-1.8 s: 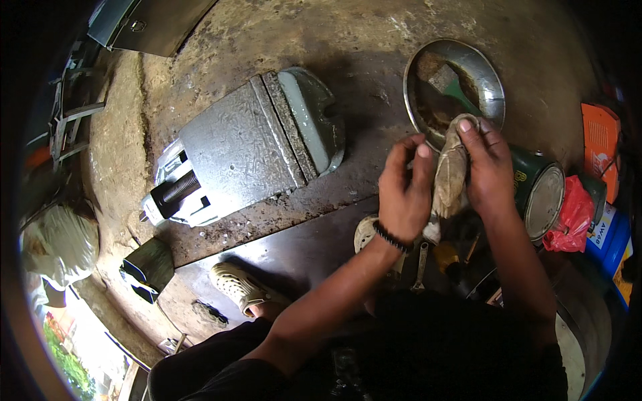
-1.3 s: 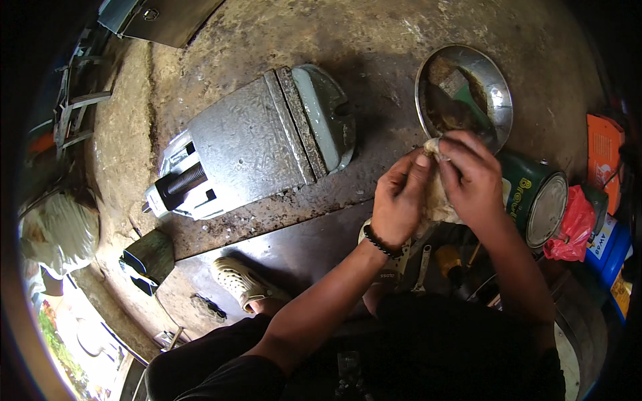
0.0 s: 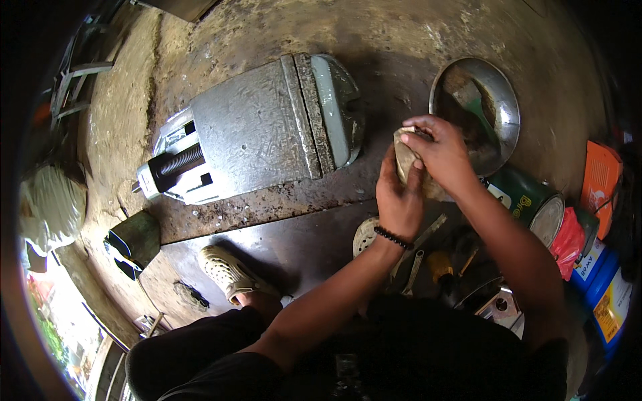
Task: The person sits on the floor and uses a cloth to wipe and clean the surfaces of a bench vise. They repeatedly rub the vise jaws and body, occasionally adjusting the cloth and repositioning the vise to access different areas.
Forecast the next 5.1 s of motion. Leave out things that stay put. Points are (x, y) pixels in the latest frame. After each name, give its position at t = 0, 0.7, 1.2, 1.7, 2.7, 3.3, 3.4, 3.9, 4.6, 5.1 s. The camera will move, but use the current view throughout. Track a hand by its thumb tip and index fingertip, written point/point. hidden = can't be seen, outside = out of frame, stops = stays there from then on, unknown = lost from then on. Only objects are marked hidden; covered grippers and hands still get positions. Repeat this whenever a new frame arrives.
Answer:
stained off-white cloth: (413, 165) (408, 136) (412, 137) (411, 142) (401, 138) (397, 132) (396, 132) (392, 127) (399, 128) (404, 129)
left hand: (419, 159)/(403, 140) (389, 128)/(404, 123) (390, 124)/(402, 117) (406, 130)/(399, 117) (369, 121)/(389, 117) (395, 120)/(393, 122) (382, 121)/(395, 119) (370, 116)/(388, 112) (372, 120)/(390, 115) (400, 128)/(414, 126)
right hand: (405, 134)/(407, 124) (372, 110)/(373, 97) (374, 106)/(373, 94) (369, 108)/(365, 97) (361, 95)/(361, 80) (368, 98)/(363, 88) (368, 97)/(363, 87) (364, 90)/(369, 84) (364, 94)/(366, 85) (380, 100)/(395, 93)

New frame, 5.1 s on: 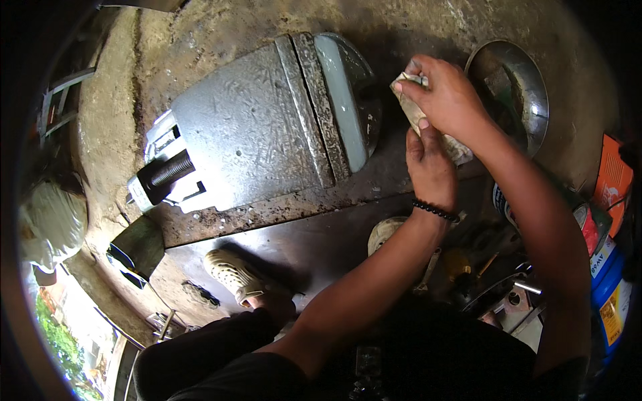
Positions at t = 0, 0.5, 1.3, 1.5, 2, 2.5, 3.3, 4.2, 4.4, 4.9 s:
stained off-white cloth: (426, 120) (430, 129) (417, 145) (420, 151) (409, 130) hidden hidden (443, 143) (421, 139) (417, 148)
left hand: (423, 120)/(437, 116) (417, 126)/(425, 117) (388, 119)/(402, 114) (393, 120)/(406, 121) (386, 119)/(404, 113) (413, 127)/(401, 115) (423, 146)/(402, 124) (428, 137)/(442, 133) (412, 133)/(422, 125) (391, 127)/(405, 126)
right hand: (398, 86)/(415, 77) (393, 95)/(404, 84) (372, 93)/(376, 85) (373, 94)/(375, 83) (374, 85)/(378, 72) (376, 88)/(370, 77) (382, 95)/(374, 85) (413, 105)/(419, 96) (387, 100)/(389, 89) (379, 96)/(372, 85)

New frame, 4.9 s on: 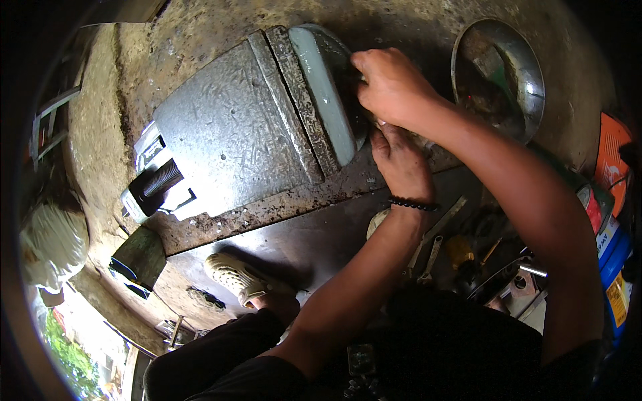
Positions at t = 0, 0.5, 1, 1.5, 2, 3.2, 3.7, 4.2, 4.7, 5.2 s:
stained off-white cloth: (409, 135) (412, 135) (415, 134) (417, 134) (466, 152) (473, 221) (543, 254) (558, 254) hidden outside
left hand: (381, 116)/(395, 113) (381, 119)/(396, 115) (389, 121)/(398, 112) (394, 118)/(401, 110) (459, 149)/(468, 148) (349, 260)/(345, 239) (271, 358)/(262, 336) (272, 384)/(262, 370) outside outside
right hand: (366, 85)/(357, 74) (369, 87)/(360, 78) (370, 93)/(362, 86) (377, 94)/(370, 87) (437, 108)/(448, 97) (466, 183)/(461, 161) (586, 248)/(582, 203) (607, 253)/(606, 227) unknown

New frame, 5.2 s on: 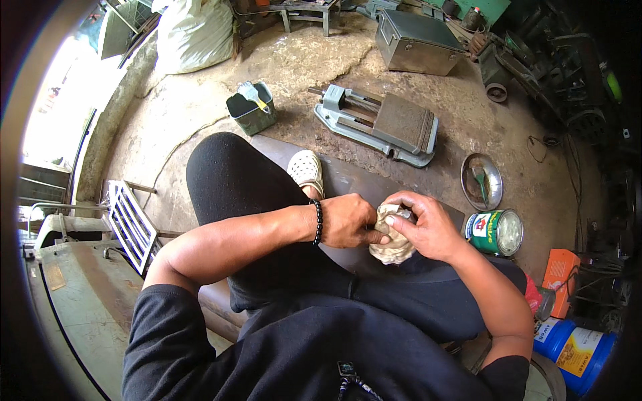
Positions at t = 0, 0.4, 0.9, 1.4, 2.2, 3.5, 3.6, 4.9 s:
stained off-white cloth: (393, 237) (371, 229) (370, 223) (385, 204) (382, 190) (446, 186) (442, 169) (392, 100)
left hand: (387, 242)/(363, 232) (350, 229)/(343, 217) (351, 225)/(349, 214) (374, 220)/(372, 194) (377, 167)/(376, 158) (459, 192)/(448, 173) (452, 167)/(448, 158) (393, 105)/(383, 108)
right hand: (391, 220)/(387, 207) (376, 240)/(379, 220) (377, 228)/(377, 211) (396, 214)/(384, 199) (437, 172)/(433, 179) (440, 159)/(440, 149) (437, 138)/(432, 132) (401, 86)/(398, 85)

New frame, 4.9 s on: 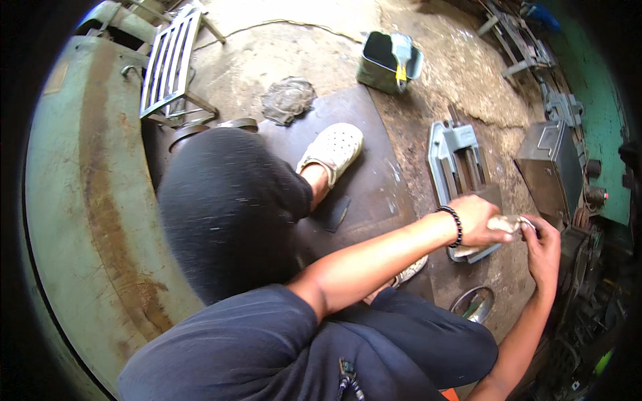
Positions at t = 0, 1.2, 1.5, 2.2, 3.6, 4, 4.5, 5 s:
stained off-white cloth: (505, 226) (505, 225) (499, 245) (467, 212) (451, 187) (446, 198) (453, 205) (461, 219)
left hand: (503, 235)/(491, 219) (525, 196)/(524, 195) (512, 215)/(511, 213) (467, 192)/(465, 196) (450, 162)/(447, 169) (450, 165)/(449, 174) (449, 178)/(450, 182) (459, 193)/(463, 195)
right hand: (524, 227)/(521, 220) (529, 221)/(534, 204) (519, 214)/(517, 212) (476, 194)/(474, 182) (455, 169)/(456, 158) (454, 170)/(455, 160) (457, 170)/(456, 169) (466, 189)/(467, 182)

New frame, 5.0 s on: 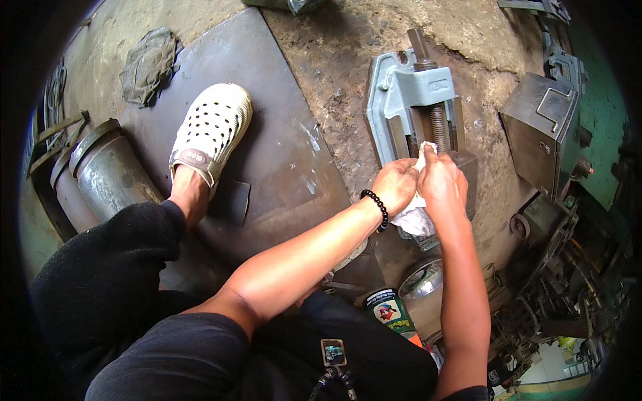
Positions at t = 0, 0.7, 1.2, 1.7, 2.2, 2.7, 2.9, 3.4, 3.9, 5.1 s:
stained off-white cloth: (415, 206) (423, 185) (423, 184) (420, 185) (426, 182) (435, 187) (437, 183) (438, 185) (439, 184) (440, 210)
left hand: (415, 167)/(421, 166) (412, 153)/(417, 147) (415, 160)/(423, 149) (417, 157)/(424, 149) (423, 156)/(428, 147) (430, 159)/(439, 150) (429, 147)/(438, 140) (432, 153)/(440, 147) (432, 150)/(441, 141) (432, 181)/(442, 172)
right hand: (427, 163)/(430, 149) (421, 147)/(417, 123) (416, 148)/(423, 127) (423, 147)/(417, 123) (427, 145)/(416, 121) (426, 143)/(417, 124) (422, 139)/(415, 123) (430, 138)/(418, 118) (427, 137)/(412, 119) (431, 162)/(428, 150)

